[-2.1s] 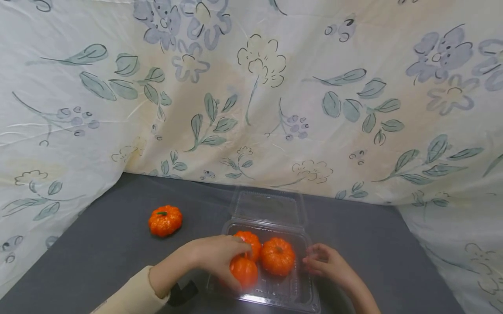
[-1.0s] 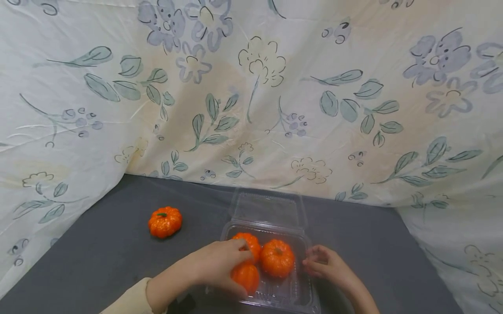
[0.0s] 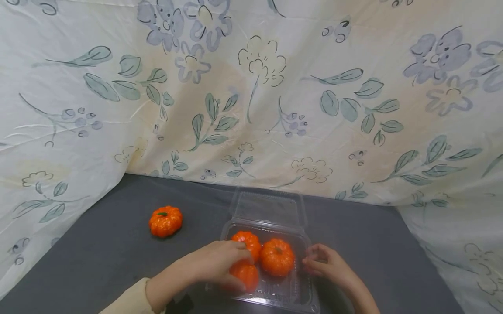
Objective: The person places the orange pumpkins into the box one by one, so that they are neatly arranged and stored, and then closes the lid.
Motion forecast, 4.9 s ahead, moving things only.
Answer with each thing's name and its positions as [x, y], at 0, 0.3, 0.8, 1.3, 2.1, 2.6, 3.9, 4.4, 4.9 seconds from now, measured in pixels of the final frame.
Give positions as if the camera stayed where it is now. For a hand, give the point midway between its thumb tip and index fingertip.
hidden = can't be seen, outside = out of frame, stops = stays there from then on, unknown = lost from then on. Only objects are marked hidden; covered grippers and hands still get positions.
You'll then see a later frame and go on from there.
left hand: [249, 279] [250, 278] [240, 269] [222, 258] [192, 247] [181, 227] [173, 221] stops

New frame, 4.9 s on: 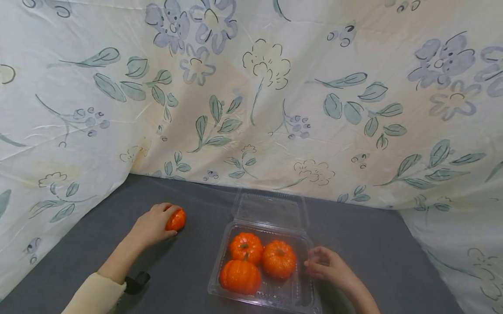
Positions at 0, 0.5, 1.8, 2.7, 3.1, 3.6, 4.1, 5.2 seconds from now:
small orange pumpkin: [174, 220] [175, 218] [176, 218] [176, 217] [177, 224] [175, 234] [183, 235] [243, 232]
left hand: [178, 222] [175, 221] [178, 220] [177, 219] [179, 228] [177, 238] [186, 240] [248, 237]

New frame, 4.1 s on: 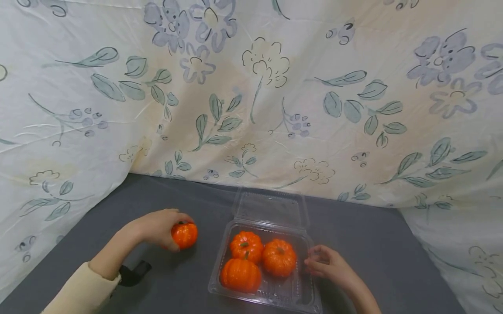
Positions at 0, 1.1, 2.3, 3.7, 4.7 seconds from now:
small orange pumpkin: [183, 235] [244, 232] [282, 267] [290, 287] [289, 288]
left hand: [187, 240] [248, 236] [286, 273] [290, 291] [294, 292]

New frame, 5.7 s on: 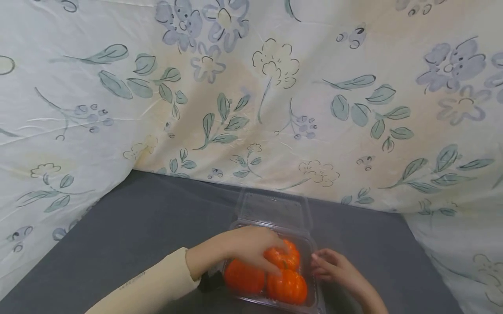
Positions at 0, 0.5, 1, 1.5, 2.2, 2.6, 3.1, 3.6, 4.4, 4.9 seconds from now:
clear plastic box with hinged lid: [272, 252] [272, 252] [272, 252] [272, 252] [270, 250] [271, 249] [272, 244] [272, 239] [273, 247] [272, 256]
left hand: [287, 267] [247, 230] [235, 215] [236, 213] [238, 211] [239, 210] [240, 208] [240, 203] [236, 214] [234, 218]
right hand: [316, 259] [323, 253] [325, 247] [320, 239] [312, 234] [313, 230] [314, 227] [317, 225] [324, 228] [329, 235]

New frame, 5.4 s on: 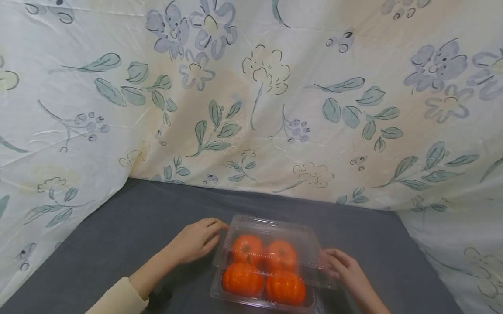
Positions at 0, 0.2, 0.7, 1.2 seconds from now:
left hand: [225, 234] [227, 241] [222, 260] [223, 265]
right hand: [324, 254] [323, 263] [323, 284] [320, 295]

